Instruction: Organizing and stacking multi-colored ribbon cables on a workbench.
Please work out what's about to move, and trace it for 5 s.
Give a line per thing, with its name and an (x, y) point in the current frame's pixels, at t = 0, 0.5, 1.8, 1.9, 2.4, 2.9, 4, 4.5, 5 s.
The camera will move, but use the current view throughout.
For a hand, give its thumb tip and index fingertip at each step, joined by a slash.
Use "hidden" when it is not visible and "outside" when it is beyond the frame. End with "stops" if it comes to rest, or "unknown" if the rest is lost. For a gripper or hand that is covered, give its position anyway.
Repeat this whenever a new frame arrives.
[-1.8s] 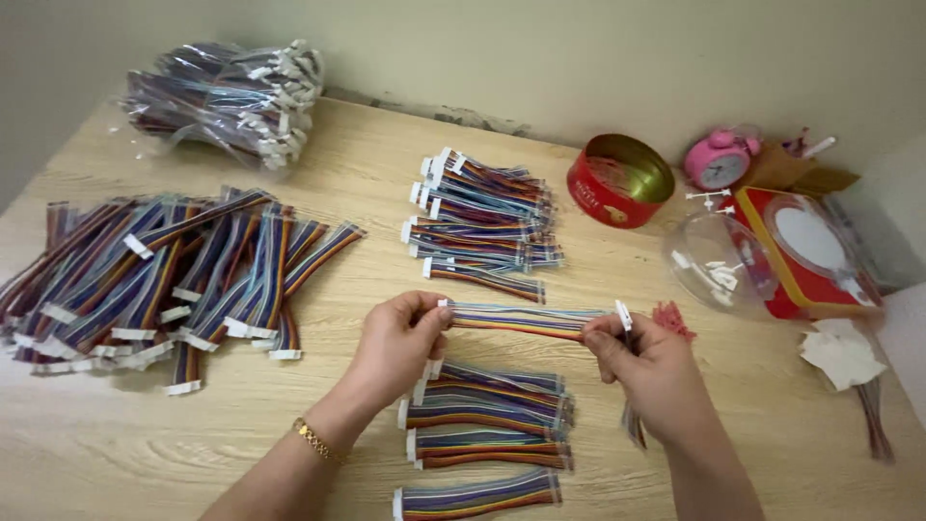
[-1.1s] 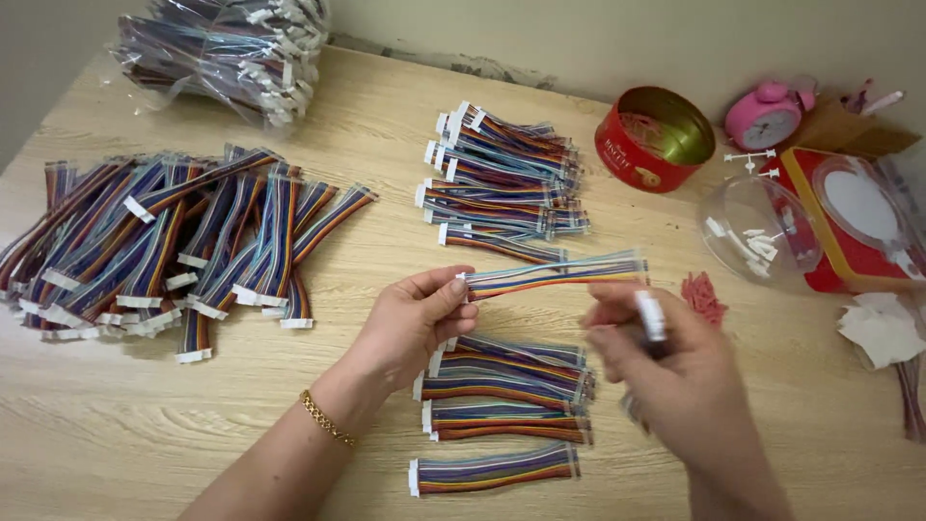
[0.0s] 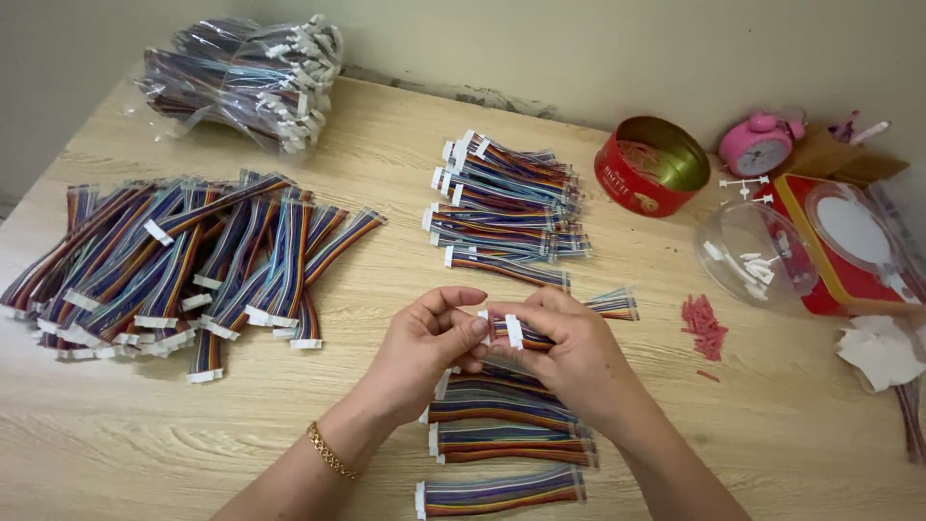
rainbow ribbon cable with white connector: (537, 337) (529, 349) (517, 364) (519, 360) (521, 356) (529, 350) (531, 361) (531, 356) (523, 353)
rainbow ribbon cable with white connector: (579, 310) (585, 315) (572, 328) (573, 328) (572, 330) (581, 326) (587, 336) (584, 331) (580, 338)
left hand: (479, 320)/(484, 301) (485, 327)/(491, 314) (485, 331)/(479, 304) (483, 331)/(479, 304) (486, 337)/(475, 303) (481, 333)/(476, 298) (496, 350)/(503, 326) stops
right hand: (497, 352)/(490, 311) (513, 368)/(491, 309) (502, 376)/(487, 325) (502, 377)/(488, 325) (492, 374)/(482, 323) (500, 365)/(488, 318) (504, 375)/(501, 326) (503, 365)/(501, 326) (501, 363)/(500, 324)

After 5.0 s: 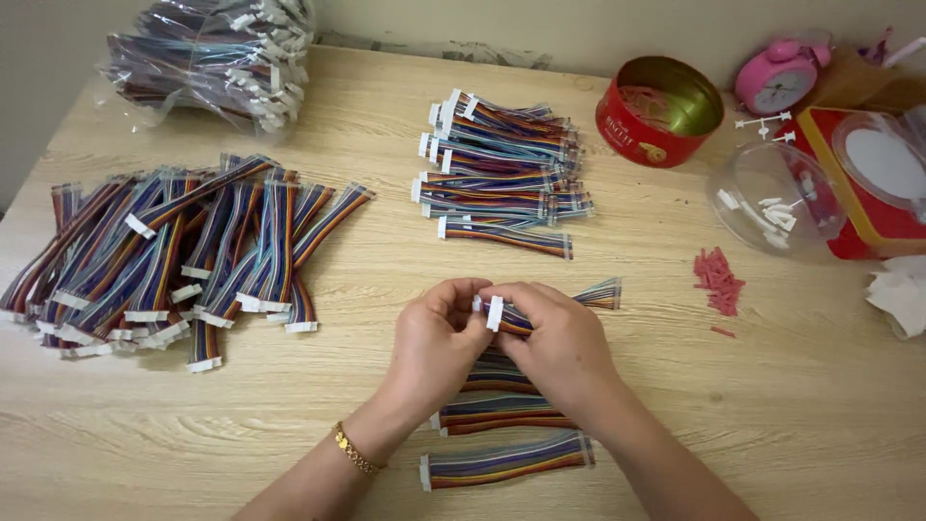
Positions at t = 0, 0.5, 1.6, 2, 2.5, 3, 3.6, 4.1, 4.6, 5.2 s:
rainbow ribbon cable with white connector: (517, 320) (541, 306) (713, 311) (758, 336) (724, 326) (707, 317) (531, 283) (523, 274) (493, 287) (624, 299)
rainbow ribbon cable with white connector: (577, 300) (568, 286) (506, 337) stops
rainbow ribbon cable with white connector: (506, 236) (506, 236) (506, 236) (493, 228) (497, 235) (487, 245) (487, 270) (494, 267) (566, 267) (519, 290)
small pink plastic clip: (722, 331) (722, 331) (722, 331) (722, 331) hidden hidden (491, 281) (480, 273) hidden hidden
left hand: (486, 312)/(490, 292) (476, 301)/(489, 281) (459, 288)/(446, 265) (440, 226)/(419, 210) (444, 242)/(427, 218) (436, 254)/(435, 231) (446, 268)/(456, 252) (446, 268)/(458, 250) (459, 277)/(462, 259) (445, 266)/(448, 256)
right hand: (494, 332)/(491, 292) (535, 311)/(537, 313) (672, 324)/(689, 309) (732, 335)/(742, 332) (731, 341)/(730, 325) (661, 314)/(652, 295) (488, 304)/(485, 278) (484, 288)/(481, 256) (463, 303)/(457, 265) (579, 312)/(582, 309)

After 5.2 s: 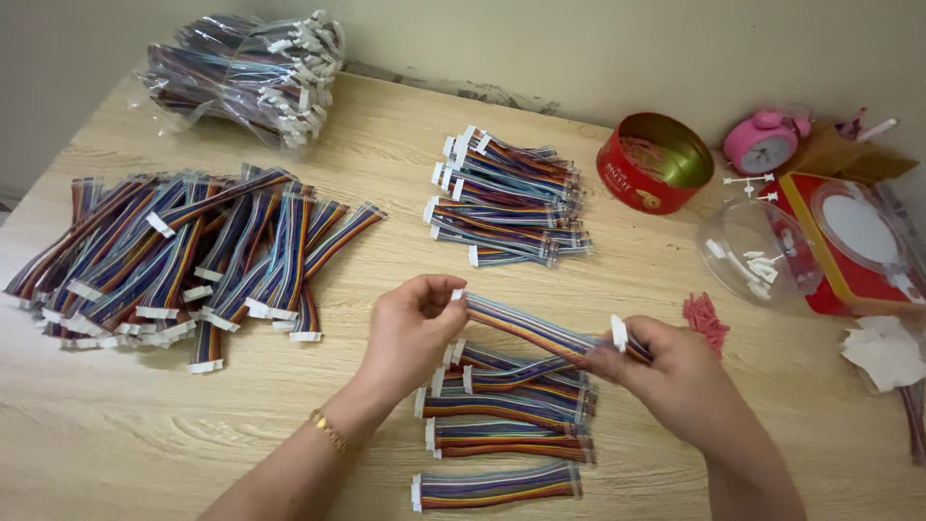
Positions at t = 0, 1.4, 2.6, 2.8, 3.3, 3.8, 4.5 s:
rainbow ribbon cable with white connector: (637, 346) (524, 345) (517, 356) (528, 352) (532, 354) (540, 356) (531, 358)
rainbow ribbon cable with white connector: (531, 327) (583, 327) stops
left hand: (465, 297)/(468, 288) (487, 320)/(485, 300) (487, 334)/(476, 284) (491, 328)/(474, 284) (488, 332)/(475, 296) (490, 335)/(481, 297) (495, 339)/(487, 301)
right hand: (593, 354)/(594, 351) (497, 360)/(492, 306) (500, 367)/(494, 314) (504, 358)/(495, 311) (500, 366)/(497, 319) (509, 370)/(511, 324) (503, 370)/(502, 328)

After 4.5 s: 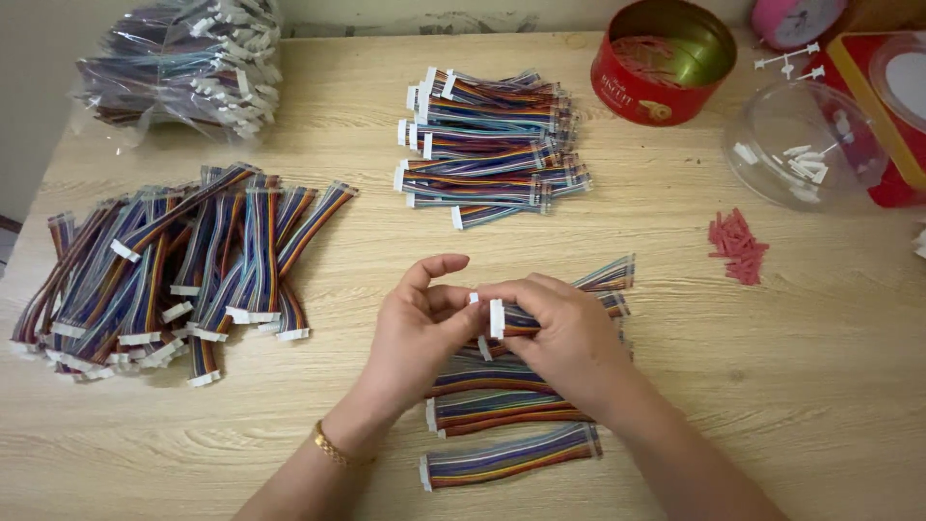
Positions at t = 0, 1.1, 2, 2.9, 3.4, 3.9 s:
rainbow ribbon cable with white connector: (519, 321) (525, 322) (507, 322) (507, 318) (500, 321) (506, 311)
rainbow ribbon cable with white connector: (577, 285) (574, 288) (577, 288) (570, 296) (572, 307) (563, 301)
left hand: (481, 306)/(469, 264) (490, 293)/(481, 258) (460, 306)/(465, 283) (465, 302)/(463, 261) (466, 299)/(453, 259) (469, 297)/(452, 265)
right hand: (492, 339)/(483, 295) (513, 336)/(497, 281) (486, 344)/(463, 287) (494, 340)/(468, 282) (489, 333)/(466, 282) (486, 331)/(466, 281)

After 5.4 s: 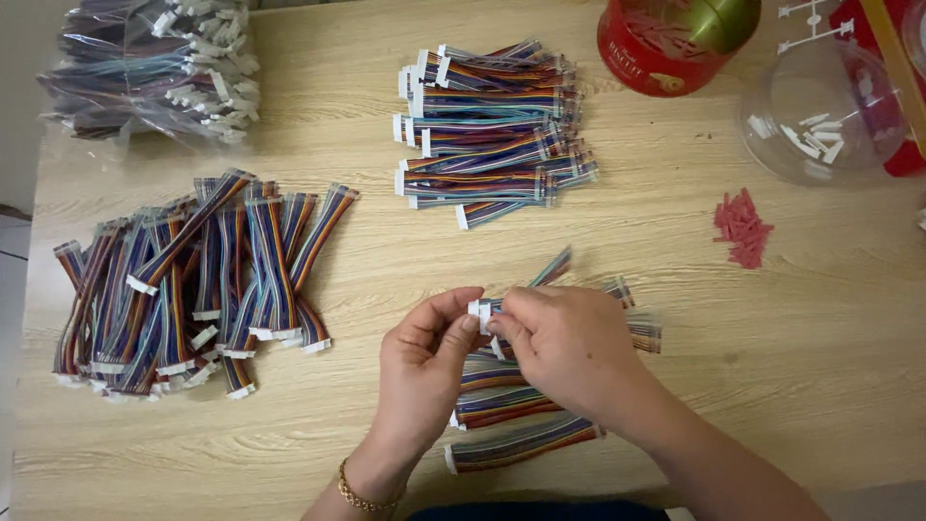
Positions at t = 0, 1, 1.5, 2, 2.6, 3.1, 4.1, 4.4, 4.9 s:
rainbow ribbon cable with white connector: (496, 313) (783, 282) (779, 272) (776, 264) (792, 300) (578, 311) (459, 323) (501, 297) (727, 308)
rainbow ribbon cable with white connector: (538, 281) (474, 338) hidden hidden hidden hidden hidden hidden (501, 341)
rainbow ribbon cable with white connector: (480, 198) (453, 202) hidden hidden (498, 243) (532, 251) (435, 243) (450, 236) (553, 224)
left hand: (473, 318)/(479, 295) (391, 181)/(368, 172) (671, 256)/(656, 242) unknown
right hand: (490, 321)/(518, 324) (759, 276)/(764, 279) (648, 284)/(668, 277) (750, 263)/(767, 265) (740, 286)/(756, 275) (533, 326)/(525, 296) (459, 343)/(475, 320) (490, 319)/(490, 298) (696, 298)/(699, 297)

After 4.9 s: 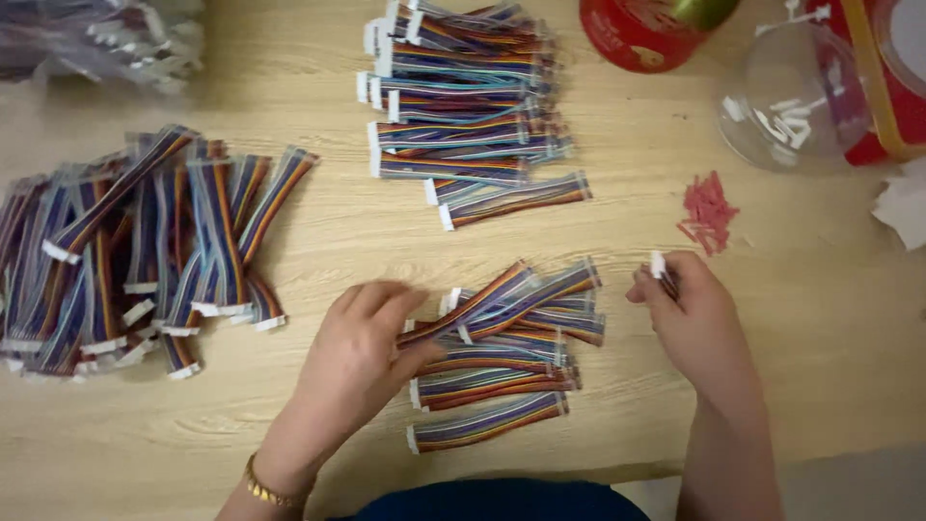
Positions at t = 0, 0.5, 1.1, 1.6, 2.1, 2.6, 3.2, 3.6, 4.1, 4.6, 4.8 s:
rainbow ribbon cable with white connector: (668, 284) (606, 283) (651, 286) (659, 277) (609, 315) (574, 340) (535, 331) (533, 320) (524, 324) (493, 313) (498, 319)
rainbow ribbon cable with white connector: (517, 201) (517, 201) (517, 201) (517, 201) (507, 221) (495, 239) (494, 272) (510, 275) (496, 282) (552, 278) (559, 279)
bunch of rainbow ribbon cables: (489, 362) (503, 353) (517, 371) (176, 198) (175, 266) stops
small pink plastic clip: hidden hidden hidden hidden hidden hidden hidden (482, 305) (479, 302) (452, 304) hidden
left hand: (435, 339)/(417, 285) (461, 320)/(459, 299) (451, 404)/(460, 343) (168, 257)/(143, 216) (435, 258)/(417, 230) (426, 273)/(417, 251) (426, 296)/(434, 266) (430, 295)/(442, 268) (431, 294)/(437, 268) (436, 303)/(434, 268) (442, 305)/(438, 268)
right hand: (642, 275)/(645, 273) (587, 279)/(599, 276) (628, 287)/(628, 284) (632, 277)/(633, 280) (579, 295)/(577, 295) (544, 301)/(530, 293) (489, 309)/(480, 304) (483, 326)/(479, 298) (481, 324)/(479, 270) (461, 329)/(452, 284) (467, 333)/(446, 288)

